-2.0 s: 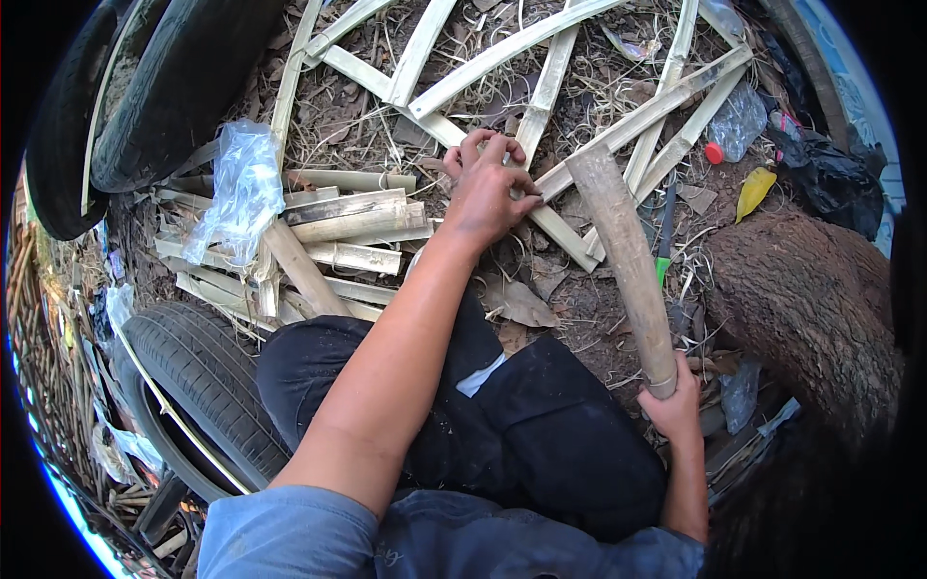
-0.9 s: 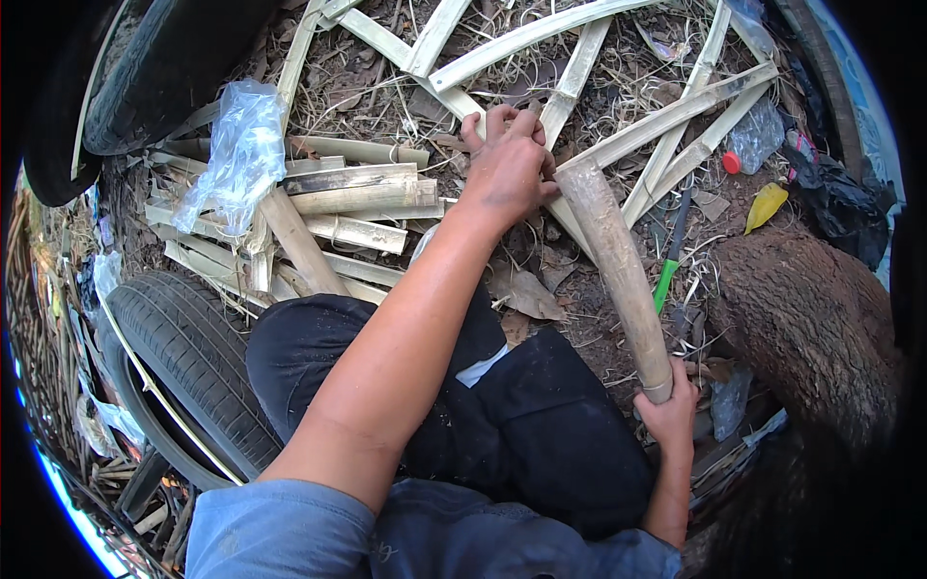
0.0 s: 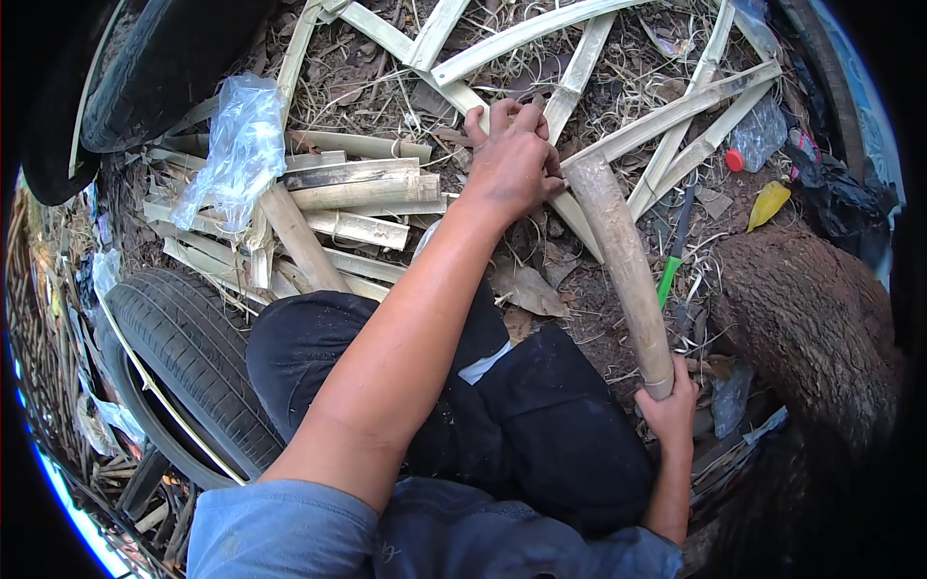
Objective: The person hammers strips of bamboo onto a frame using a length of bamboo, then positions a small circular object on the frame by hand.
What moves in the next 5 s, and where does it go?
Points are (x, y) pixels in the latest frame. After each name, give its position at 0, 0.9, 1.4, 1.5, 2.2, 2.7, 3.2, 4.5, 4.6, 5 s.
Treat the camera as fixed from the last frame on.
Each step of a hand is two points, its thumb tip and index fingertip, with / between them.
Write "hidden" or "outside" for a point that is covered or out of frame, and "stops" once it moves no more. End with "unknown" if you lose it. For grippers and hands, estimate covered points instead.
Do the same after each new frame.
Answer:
thick bamboo stick: (627, 271) (624, 275) (629, 274) (671, 266) (665, 261) (654, 267) (655, 267) (635, 264) (654, 263) (671, 260)

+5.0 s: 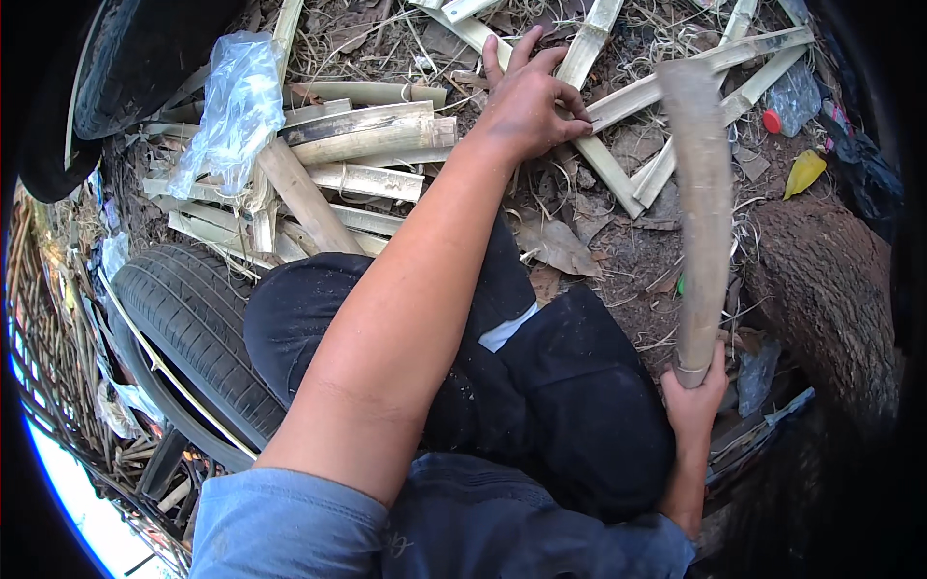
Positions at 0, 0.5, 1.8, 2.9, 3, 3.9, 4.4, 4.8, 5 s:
thick bamboo stick: (704, 221) (705, 215) (686, 228) (725, 217) (686, 223) (720, 217) (656, 232) (694, 212) (691, 214)

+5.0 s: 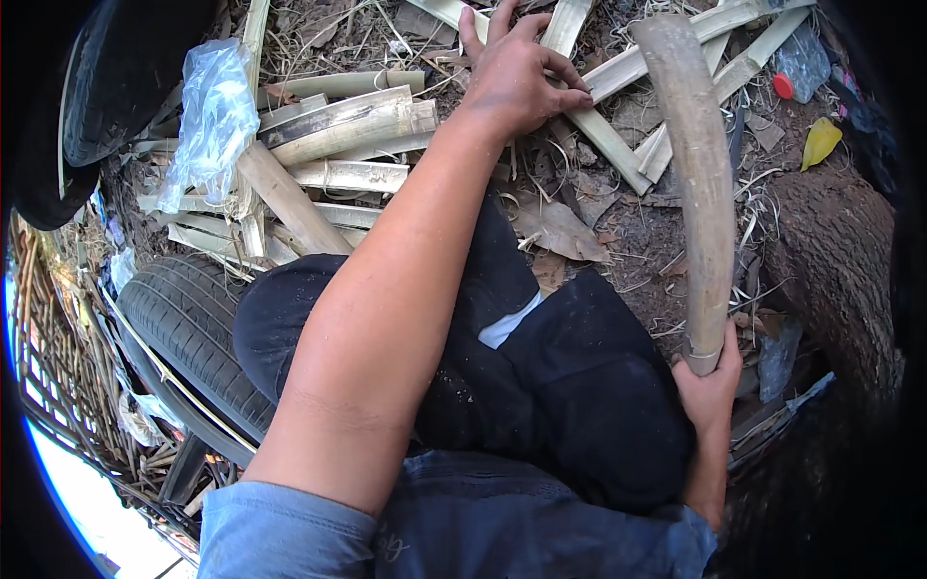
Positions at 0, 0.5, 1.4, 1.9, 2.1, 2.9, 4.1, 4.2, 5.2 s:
thick bamboo stick: (705, 188) (752, 190) (740, 193) (679, 189) (668, 193) (675, 195) (663, 202) (662, 199) (725, 194)

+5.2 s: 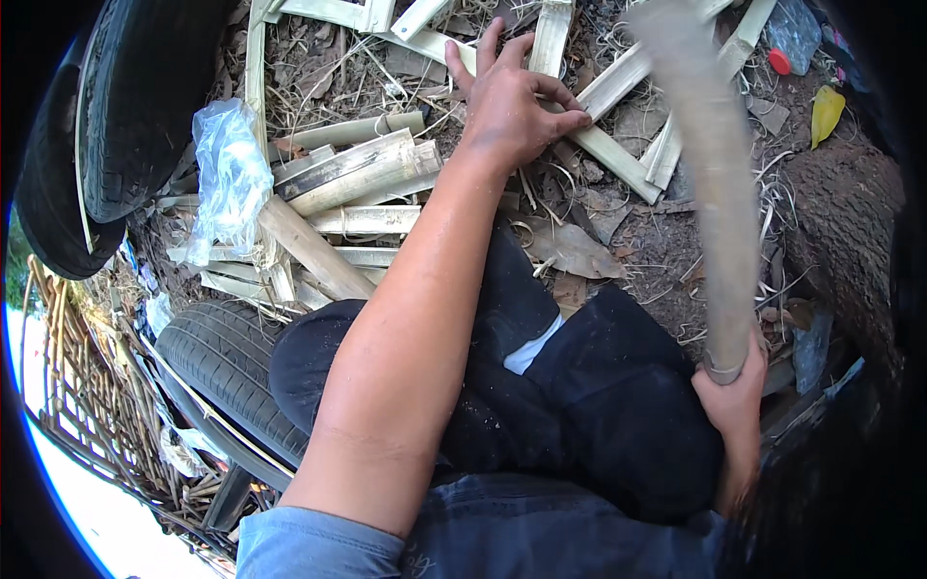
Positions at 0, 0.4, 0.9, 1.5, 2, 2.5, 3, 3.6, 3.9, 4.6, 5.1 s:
thick bamboo stick: (723, 181) (764, 161) (661, 181) (727, 168) (688, 180) (624, 208) (657, 202) (717, 191) (687, 179) (820, 202) (743, 190)
left hand: (568, 122)/(559, 103) (567, 123)/(559, 103) (561, 120)/(543, 96) (564, 118)/(543, 77) (555, 125)/(550, 101) (551, 120)/(544, 95) unknown
right hand: (703, 354)/(719, 322) (699, 358)/(715, 322) (691, 350)/(710, 302) (691, 351)/(705, 317) (694, 356)/(714, 314) (689, 361)/(707, 315) (698, 349)/(717, 307) (691, 357)/(708, 320) (699, 348)/(716, 313) (759, 359)/(786, 321) (714, 280)/(745, 260)

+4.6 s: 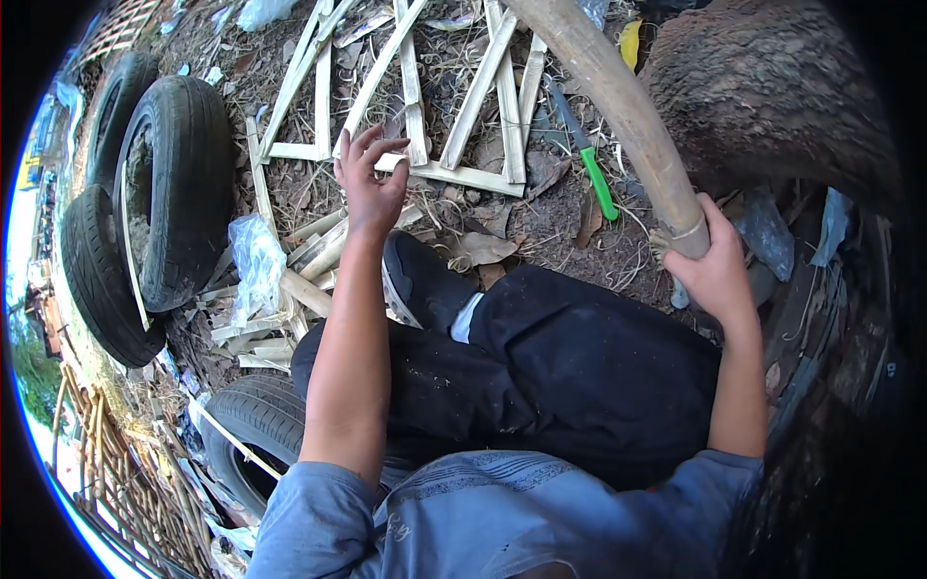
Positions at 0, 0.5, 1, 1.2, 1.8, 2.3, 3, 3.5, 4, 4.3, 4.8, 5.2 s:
thick bamboo stick: (620, 98) (626, 148) (627, 179) (627, 179) (627, 179) (627, 179) (627, 179) (627, 179) (627, 179) (629, 153) (558, 155) (562, 160)
left hand: (405, 164)/(406, 142) (348, 376)/(321, 346) (354, 370)/(338, 350) (358, 372)/(343, 352) (362, 379)/(351, 358) (364, 378)/(353, 359) (366, 375)/(355, 359) (364, 372)/(354, 355) (363, 368)/(347, 348) (525, 277)/(509, 232) (574, 136)/(518, 106) (571, 133)/(513, 99)
right hand: (673, 249)/(685, 205) (650, 234)/(676, 204) (507, 175)/(526, 165) (456, 151)/(474, 148) (460, 154)/(474, 153) (464, 154)/(476, 155) (464, 150)/(476, 154) (466, 144)/(487, 137) (647, 254)/(672, 212) (662, 255)/(674, 227) (654, 260)/(653, 221) (660, 270)/(656, 230)

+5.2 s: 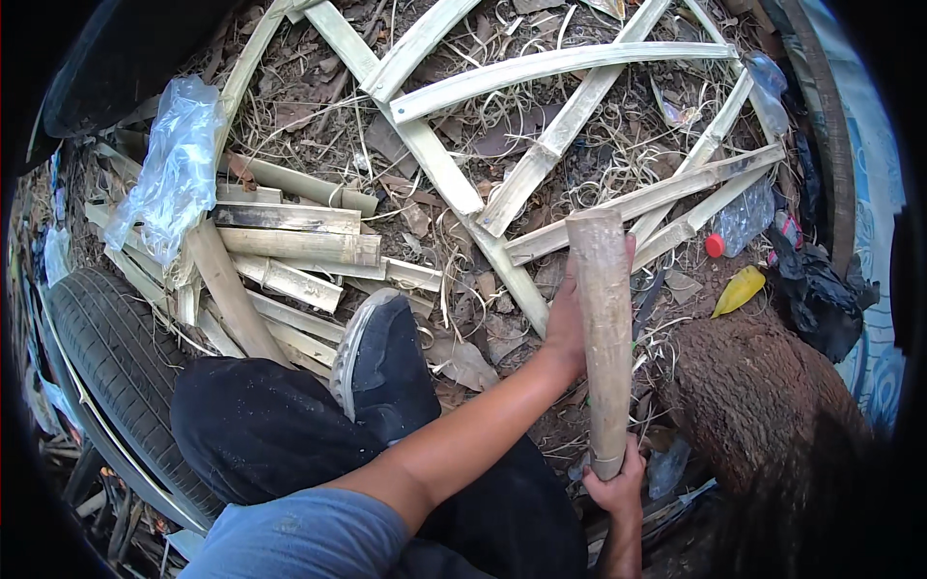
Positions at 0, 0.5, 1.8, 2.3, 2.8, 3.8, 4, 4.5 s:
thick bamboo stick: (607, 340) (708, 389) (557, 404) (558, 407) (561, 436) (531, 396) (529, 397) (546, 394)
left hand: (628, 306)/(626, 238) (590, 334)/(613, 277) (388, 304)/(385, 233) (387, 302)/(375, 229) (461, 233)/(484, 169) (468, 218)/(468, 165) stops
right hand: (587, 466)/(610, 436) (590, 513)/(628, 482) (507, 484)/(548, 450) (505, 488)/(548, 451) (508, 509)/(552, 472) (498, 504)/(545, 467) (495, 503)/(543, 465) (494, 503)/(551, 469)

